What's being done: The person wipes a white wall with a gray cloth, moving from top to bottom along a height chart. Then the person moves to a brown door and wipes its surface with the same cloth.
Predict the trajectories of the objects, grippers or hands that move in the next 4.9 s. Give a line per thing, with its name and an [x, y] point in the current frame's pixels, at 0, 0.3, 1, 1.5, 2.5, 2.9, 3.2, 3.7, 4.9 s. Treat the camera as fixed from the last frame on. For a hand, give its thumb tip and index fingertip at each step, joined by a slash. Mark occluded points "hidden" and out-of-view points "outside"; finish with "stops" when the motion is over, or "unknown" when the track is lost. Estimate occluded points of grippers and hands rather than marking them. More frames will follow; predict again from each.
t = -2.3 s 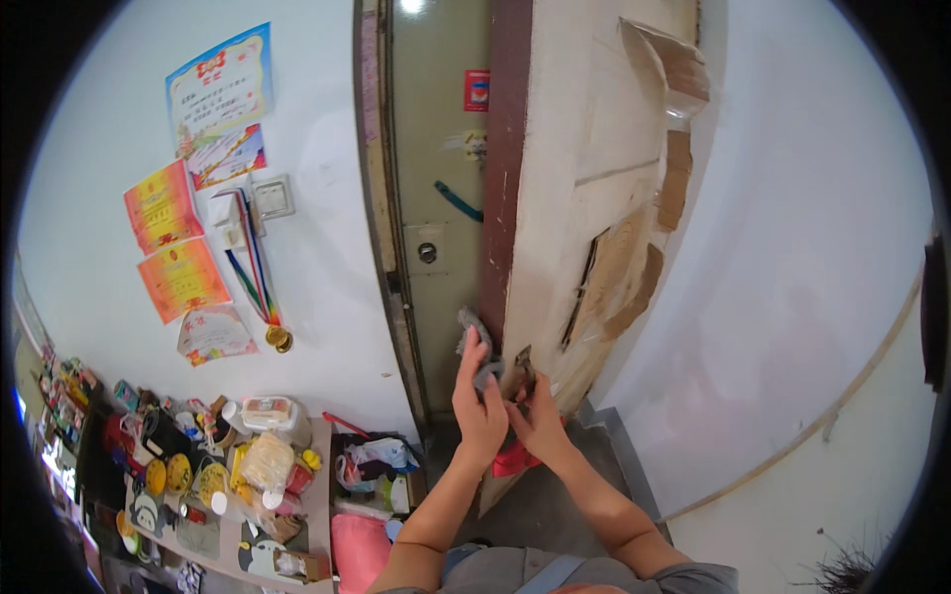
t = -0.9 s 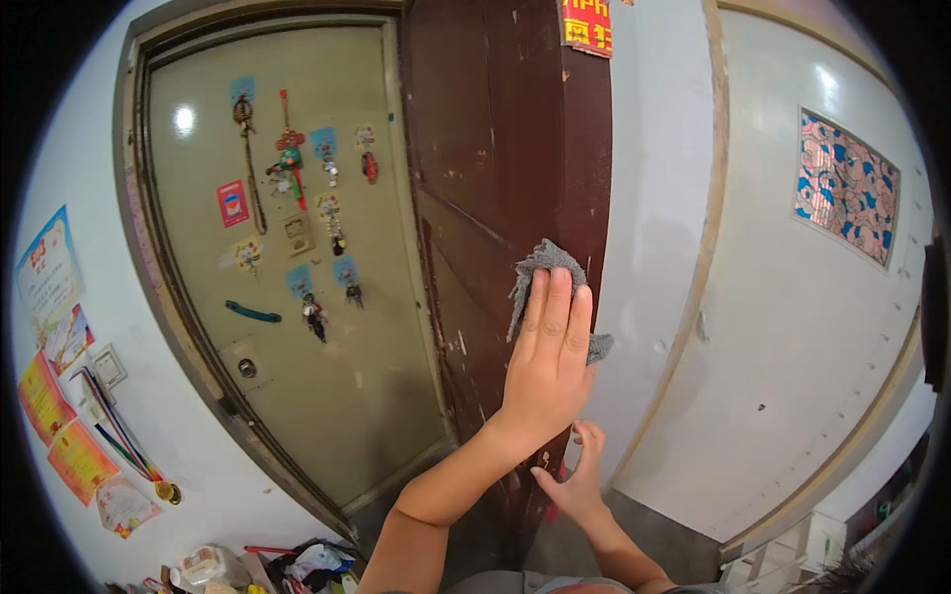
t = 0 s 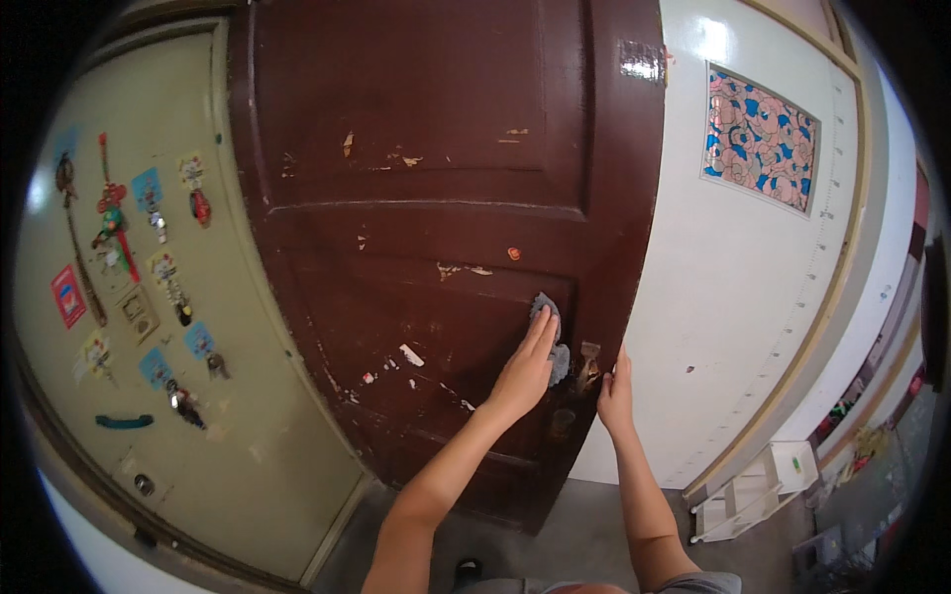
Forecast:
gray cloth: [550, 336] [540, 317] [549, 268] [586, 181] [610, 166] [612, 97] [601, 125] [594, 116] [525, 114]
brown wooden door: [446, 238] [459, 231] [432, 192] stops
left hand: [546, 358]/[553, 313] [533, 334]/[537, 290] [538, 281]/[550, 248] [534, 245]/[531, 203] [533, 239]/[529, 201] [531, 239]/[528, 202] [529, 239]/[526, 201] [526, 240]/[523, 201] [426, 195]/[419, 152]
right hand: [608, 375]/[621, 339] [606, 362]/[627, 330] [549, 296]/[552, 253] [568, 208]/[574, 169] [588, 189]/[598, 149] [592, 118]/[600, 79] [585, 159]/[581, 118] [570, 150]/[570, 109] [500, 151]/[496, 109]

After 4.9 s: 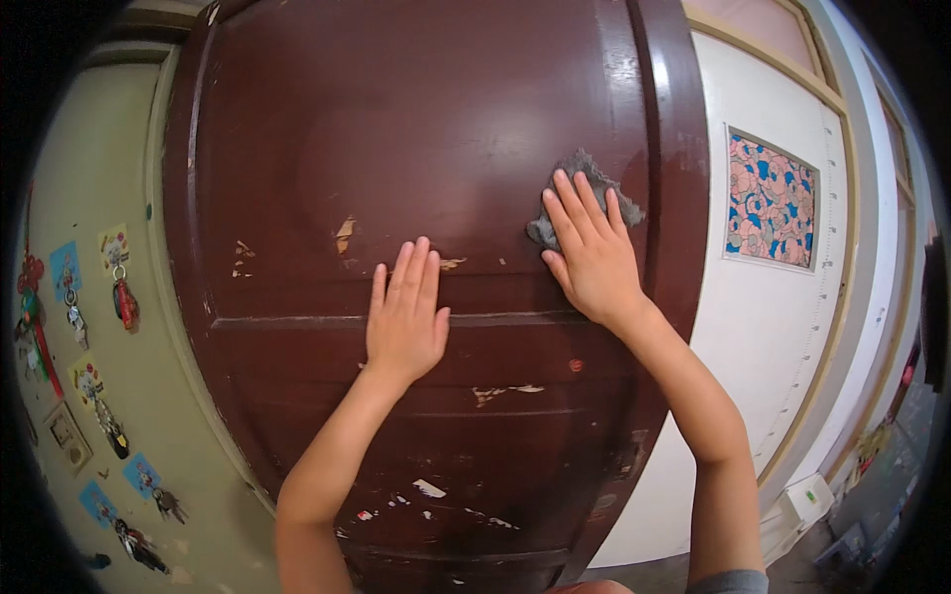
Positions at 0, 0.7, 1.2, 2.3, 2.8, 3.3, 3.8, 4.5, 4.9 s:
gray cloth: [582, 202] [468, 172] [601, 174] [518, 111] [624, 157] [586, 166] [411, 120] [578, 121] [539, 106]
left hand: [439, 310]/[433, 251] [457, 313]/[445, 256] [446, 312]/[437, 254] [450, 313]/[440, 255] [442, 311]/[434, 254] [449, 314]/[440, 256] [462, 313]/[451, 256] [434, 316]/[413, 250] [362, 304]/[343, 249]
right hand: [545, 251]/[545, 193] [454, 225]/[440, 171] [565, 207]/[579, 152] [499, 143]/[509, 92] [590, 183]/[618, 137] [548, 198]/[567, 144] [387, 163]/[383, 116] [547, 146]/[558, 99] [503, 134]/[514, 86]

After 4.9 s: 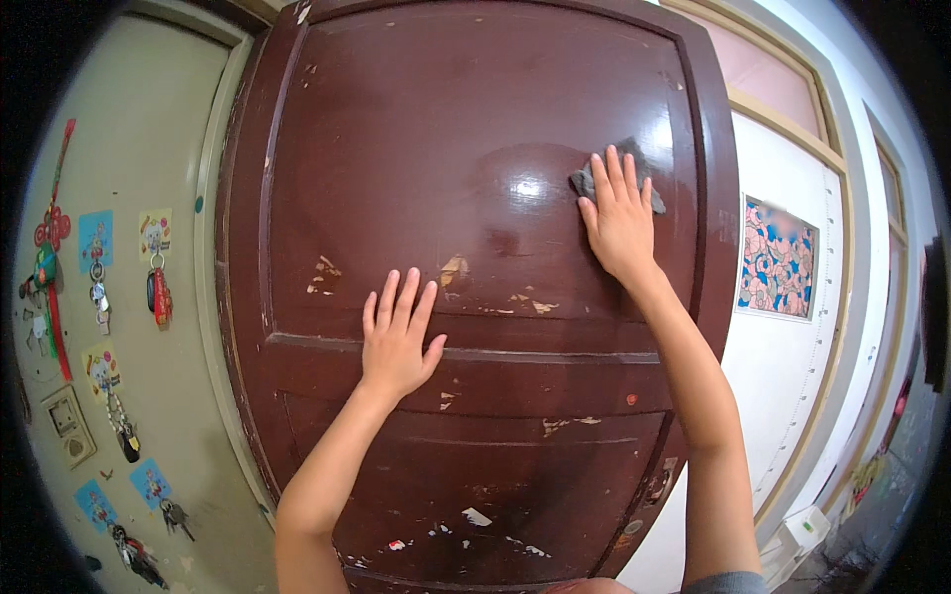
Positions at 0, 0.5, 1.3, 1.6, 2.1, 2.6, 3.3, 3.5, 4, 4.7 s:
gray cloth: [617, 178] [479, 198] [584, 286] [525, 271] [424, 263] [455, 273] [604, 281] [513, 243] [399, 231] [431, 235]
left hand: [436, 337]/[431, 283] [440, 337]/[420, 279] [421, 334]/[421, 286] [425, 337]/[416, 287] [404, 335]/[378, 285] [390, 337]/[395, 294] [382, 336]/[391, 293] [394, 337]/[400, 292] [378, 333]/[350, 278] [361, 331]/[370, 284]
right hand: [584, 198]/[598, 157] [450, 243]/[445, 197] [575, 328]/[545, 297] [511, 324]/[491, 268] [404, 314]/[389, 259] [442, 323]/[422, 269] [581, 329]/[579, 271] [489, 294]/[485, 234] [373, 281]/[370, 226] [409, 283]/[401, 226]

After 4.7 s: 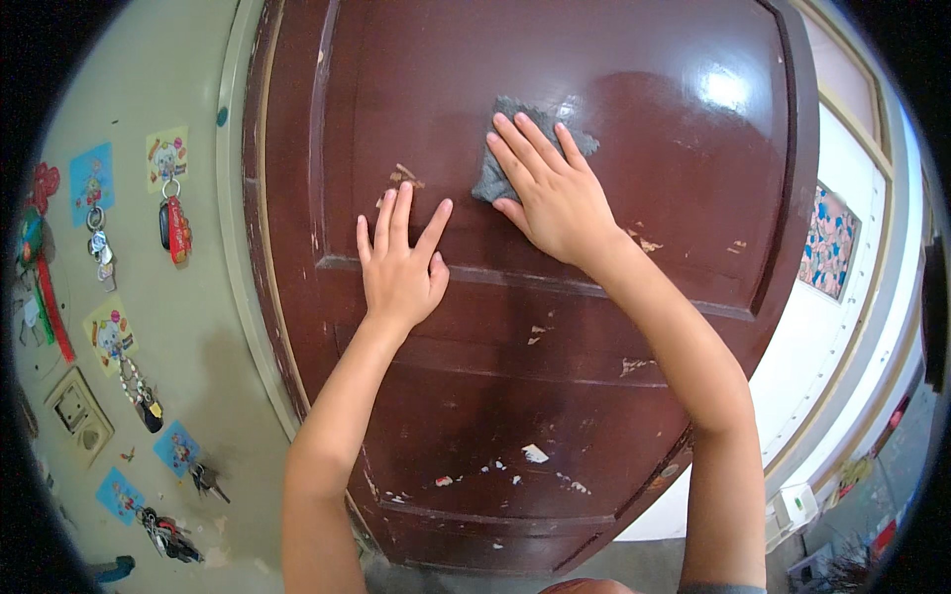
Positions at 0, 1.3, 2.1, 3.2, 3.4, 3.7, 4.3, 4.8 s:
gray cloth: [529, 150] [443, 112] [611, 118] [395, 112] [394, 148] [390, 189] [380, 63] [366, 131]
left hand: [429, 253]/[448, 200] [419, 223]/[410, 167] [397, 224]/[415, 179] [381, 240]/[382, 207] [372, 242]/[330, 174] [372, 247]/[328, 175] [382, 245]/[334, 175] [377, 246]/[330, 182]
right hand: [497, 201]/[494, 136] [412, 164]/[409, 103] [577, 145]/[599, 90] [374, 158]/[362, 113] [374, 197]/[359, 150] [378, 239]/[356, 191] [353, 107]/[353, 57] [343, 193]/[337, 136]

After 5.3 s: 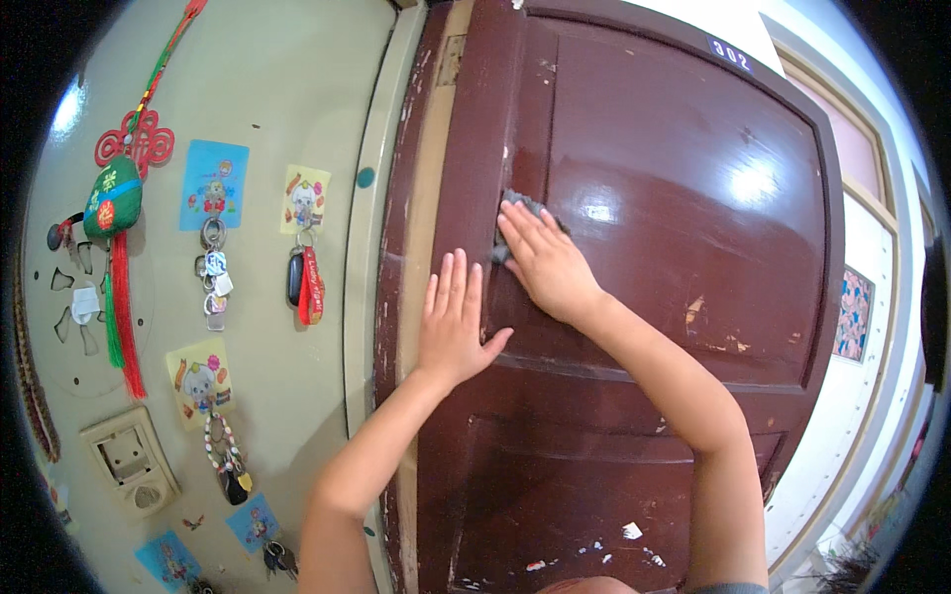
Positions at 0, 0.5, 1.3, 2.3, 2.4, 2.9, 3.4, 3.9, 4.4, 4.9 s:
gray cloth: [526, 224] [492, 192] [475, 192] [463, 260] [459, 270] [461, 325] [550, 357] [504, 357] [453, 373] [583, 383]
left hand: [504, 329]/[472, 261] [510, 330]/[481, 266] [498, 328]/[458, 272] [451, 371]/[422, 322] [443, 374]/[415, 324] [458, 402]/[446, 342] [542, 430]/[540, 380] [493, 439]/[482, 386] [468, 459]/[441, 399] [572, 470]/[576, 410]
right hand: [507, 270]/[503, 220] [473, 231]/[476, 177] [454, 232]/[447, 186] [442, 303]/[433, 265] [437, 316]/[431, 285] [455, 378]/[435, 338] [546, 403]/[527, 368] [491, 411]/[470, 374] [452, 425]/[426, 391] [575, 433]/[557, 396]

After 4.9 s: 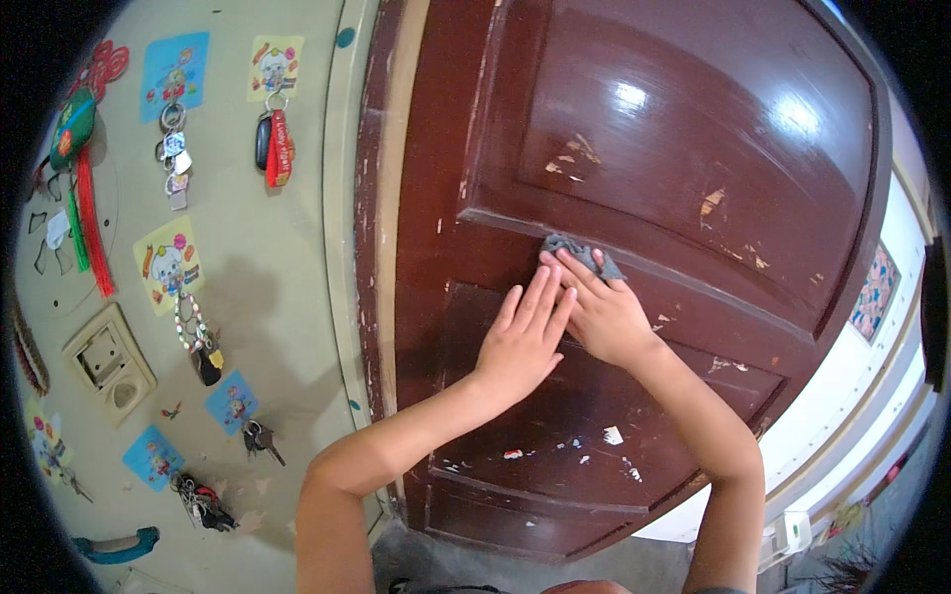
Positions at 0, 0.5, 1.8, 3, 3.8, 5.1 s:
gray cloth: [581, 260] [575, 237] [660, 272] [512, 257] [673, 280] [680, 275]
left hand: [559, 356]/[569, 289] [551, 328]/[557, 261] [642, 331]/[663, 291] [468, 316]/[489, 279] [622, 334]/[667, 300] [614, 319]/[635, 265]
right hand: [566, 314]/[550, 269] [552, 289]/[541, 242] [634, 316]/[634, 271] [498, 306]/[478, 271] [633, 330]/[644, 276] [654, 305]/[661, 256]

